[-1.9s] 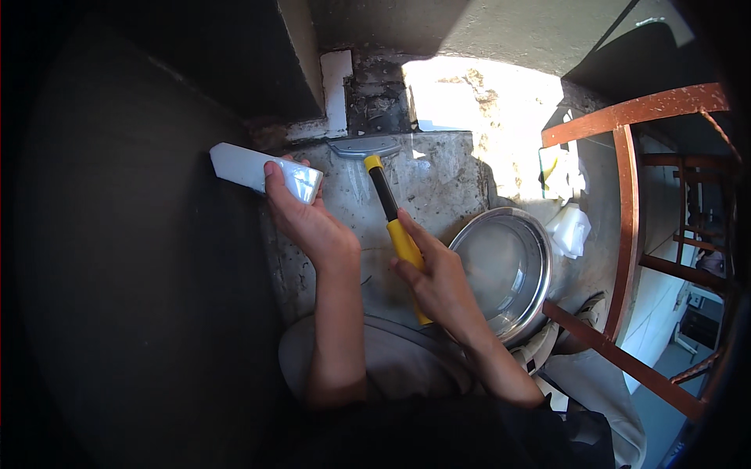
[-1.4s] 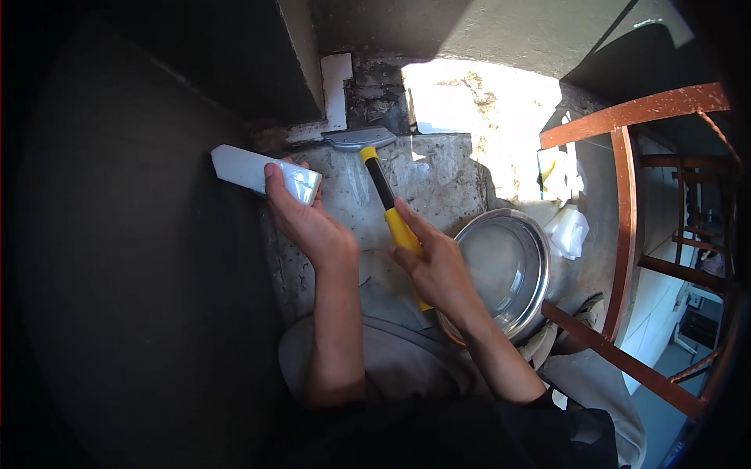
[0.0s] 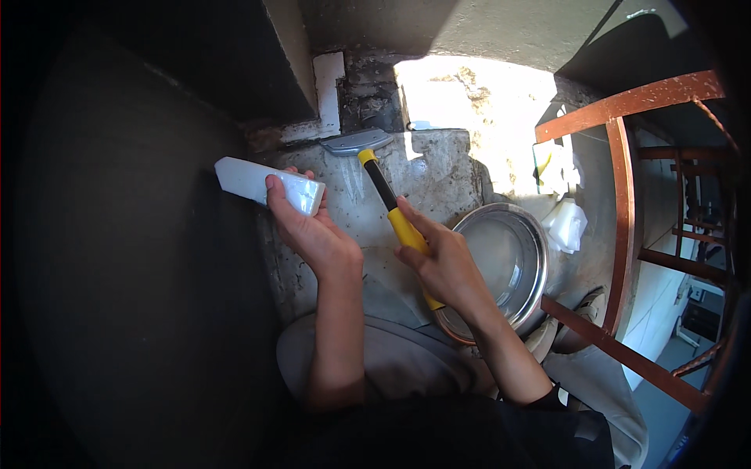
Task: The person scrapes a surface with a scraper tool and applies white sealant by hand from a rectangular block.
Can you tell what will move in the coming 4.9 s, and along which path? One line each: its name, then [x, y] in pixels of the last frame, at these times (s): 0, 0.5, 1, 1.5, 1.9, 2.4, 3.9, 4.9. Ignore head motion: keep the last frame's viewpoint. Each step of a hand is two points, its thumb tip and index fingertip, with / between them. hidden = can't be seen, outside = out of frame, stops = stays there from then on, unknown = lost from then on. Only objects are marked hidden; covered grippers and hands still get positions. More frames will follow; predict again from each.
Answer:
yellow and black scraper: hidden [385, 194] [386, 192] [372, 181] [384, 190] [368, 178] [414, 133] [408, 129]
white sealant block: [270, 185] [267, 183] [268, 187] [271, 184] [267, 185] [264, 185] [287, 201] [280, 195]
left hand: [269, 182]/[278, 175] [266, 180]/[275, 175] [267, 181]/[277, 176] [268, 178]/[278, 174] [264, 181]/[276, 176] [262, 180]/[273, 175] [279, 198]/[294, 191] [270, 191]/[288, 185]

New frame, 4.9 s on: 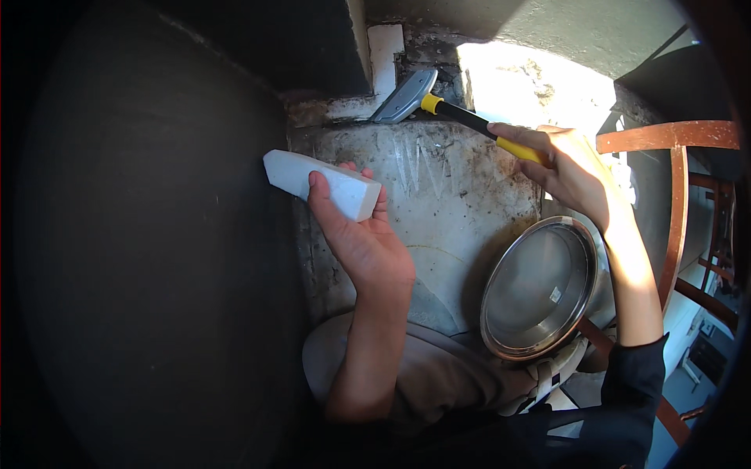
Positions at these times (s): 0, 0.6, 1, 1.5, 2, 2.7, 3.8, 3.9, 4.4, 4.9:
yellow and black scraper: [472, 121] [460, 120] [477, 122] [462, 120] [471, 117] [472, 117] [437, 126] [445, 130] [445, 134] [460, 138]
right hand: [516, 168]/[489, 130] [522, 165]/[488, 127] [521, 168]/[497, 130] [522, 163]/[494, 128] [529, 160]/[503, 125] [521, 160]/[497, 125] [500, 173]/[472, 133] [503, 179]/[476, 139] [501, 187]/[476, 146] [509, 192]/[491, 145]

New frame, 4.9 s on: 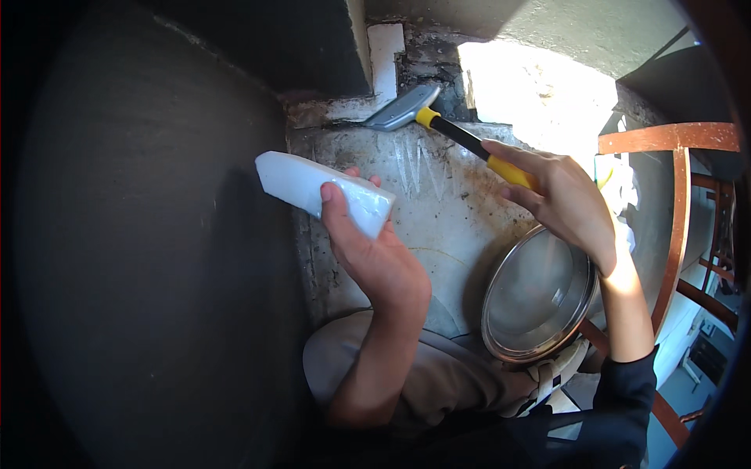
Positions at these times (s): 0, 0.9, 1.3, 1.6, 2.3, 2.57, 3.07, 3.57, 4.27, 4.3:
yellow and black scraper: [465, 138] [436, 132] [479, 158] [460, 163] [448, 130] [434, 130] [442, 123] [421, 125] stops
white sealant block: [324, 193] [285, 215] [280, 217] [278, 219] [282, 216] stops
left hand: [323, 193]/[324, 179] [267, 237]/[306, 186] [262, 238]/[306, 187] [260, 239]/[301, 188] [264, 237]/[307, 187] [263, 237]/[306, 189] [265, 236]/[307, 189] [268, 239]/[310, 188] [261, 243]/[302, 191] [263, 242]/[304, 191]
right hand: [514, 194]/[496, 146] [502, 155]/[465, 123] [545, 185]/[519, 154] [540, 203]/[500, 168] [508, 140]/[477, 111] [484, 135]/[445, 112] [483, 132]/[447, 105] [475, 136]/[439, 118] [468, 128]/[440, 114] [469, 129]/[442, 115]

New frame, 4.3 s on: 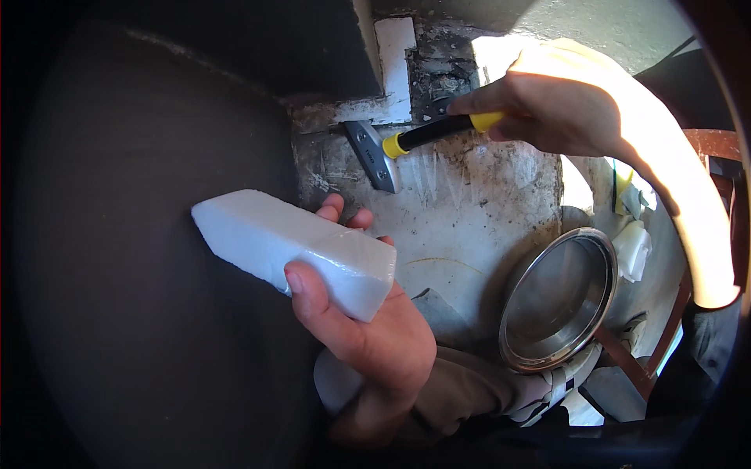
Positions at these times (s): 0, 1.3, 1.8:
yellow and black scraper: [441, 128] [420, 130] [402, 130]
right hand: [489, 137]/[459, 121] [471, 130]/[458, 119] [457, 135]/[442, 120]

